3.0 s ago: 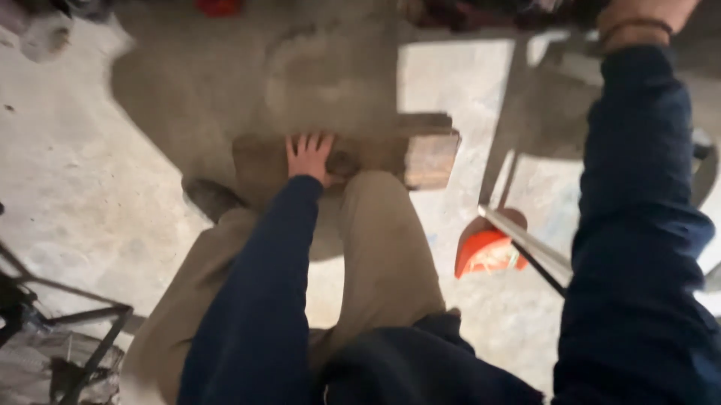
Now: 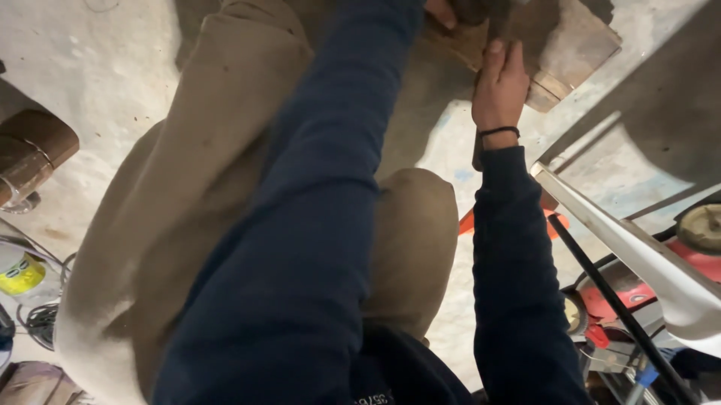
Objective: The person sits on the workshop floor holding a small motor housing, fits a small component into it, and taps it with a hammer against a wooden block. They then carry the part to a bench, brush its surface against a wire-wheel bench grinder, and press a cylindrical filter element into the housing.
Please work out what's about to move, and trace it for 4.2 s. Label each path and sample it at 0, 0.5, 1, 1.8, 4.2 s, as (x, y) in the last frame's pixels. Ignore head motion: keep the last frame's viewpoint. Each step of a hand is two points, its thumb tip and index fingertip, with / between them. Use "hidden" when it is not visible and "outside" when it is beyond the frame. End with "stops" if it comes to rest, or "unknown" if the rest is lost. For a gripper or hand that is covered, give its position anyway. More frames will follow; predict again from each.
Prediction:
heavy club hammer with thick wooden handle: (497, 25) (498, 28) (552, 66) (508, 55) outside
right hand: (495, 47)/(498, 49) (497, 47)/(512, 39) (540, 75)/(565, 77) (505, 40)/(539, 47) outside

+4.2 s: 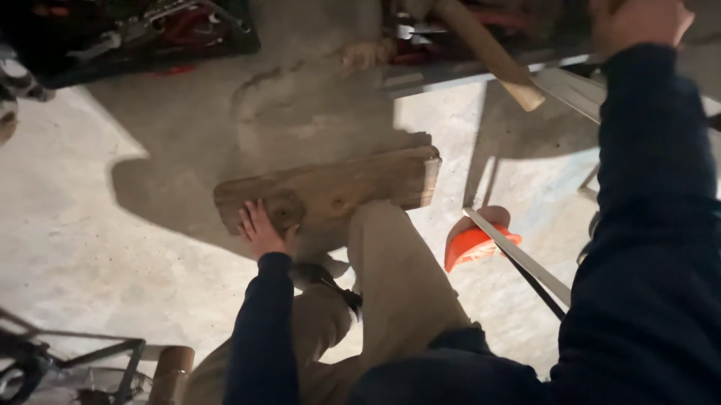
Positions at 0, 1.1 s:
right hand: (614, 1)/outside (428, 243)/(435, 230)

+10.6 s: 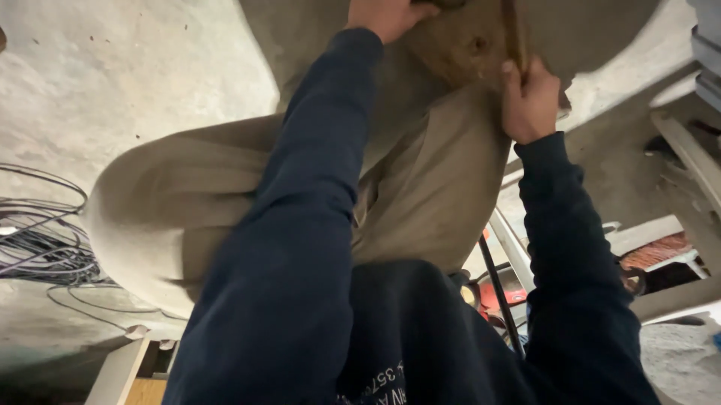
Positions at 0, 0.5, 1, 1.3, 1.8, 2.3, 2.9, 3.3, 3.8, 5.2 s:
round metal motor housing: hidden hidden outside (632, 138) (659, 157) (642, 149) (609, 155) (610, 153) (613, 169) (591, 240)
small cross-peen hammer with wooden handle: (513, 34) (495, 36) (576, 64) (589, 42) (580, 4) (680, 49) stops
right hand: (503, 65)/(512, 78) (492, 62)/(501, 65) (560, 98)/(559, 98) (570, 67)/(590, 61) (559, 32)/(580, 31) (611, 179)/(664, 35) (583, 176)/(621, 64) (561, 163)/(623, 83) (560, 189)/(625, 83) (555, 199)/(646, 233)

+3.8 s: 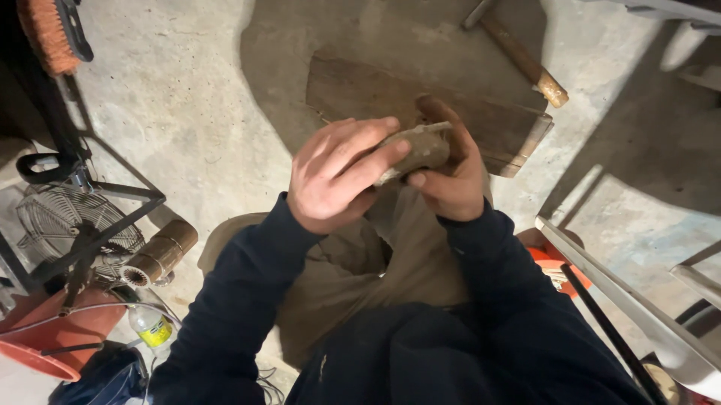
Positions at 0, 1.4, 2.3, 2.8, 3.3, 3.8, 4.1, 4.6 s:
round metal motor housing: (415, 153) (404, 198) (396, 182) (387, 196) (386, 183) (390, 174) (424, 145) (414, 135)
left hand: (379, 173)/(400, 144) (396, 250)/(396, 153) (389, 238)/(381, 137) (376, 253)/(375, 149) (378, 235)/(368, 141) (383, 234)/(368, 124) (383, 210)/(364, 109) (372, 171)/(359, 118)
right hand: (413, 179)/(429, 103) (414, 186)/(450, 180) (387, 213)/(445, 163) (393, 215)/(422, 164) (393, 191)/(421, 143) (402, 174)/(429, 120) (431, 171)/(429, 140) (447, 158)/(444, 122)

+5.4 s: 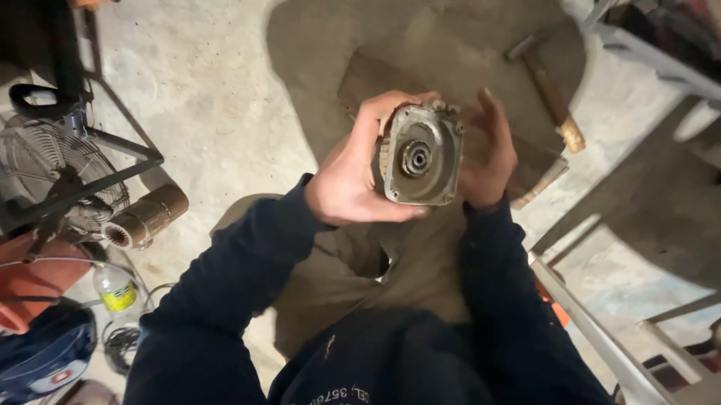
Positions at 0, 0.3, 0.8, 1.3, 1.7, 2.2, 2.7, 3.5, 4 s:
round metal motor housing: (421, 155) (401, 162) (306, 180) (35, 391) hidden hidden hidden hidden hidden
left hand: (421, 216)/(407, 105) (422, 226)/(403, 83) (318, 229)/(324, 103) outside/(32, 350) unknown
right hand: (441, 151)/(506, 115) (469, 112)/(486, 83) (427, 169)/(443, 140) (212, 267)/(237, 228) (459, 187)/(478, 146) unknown

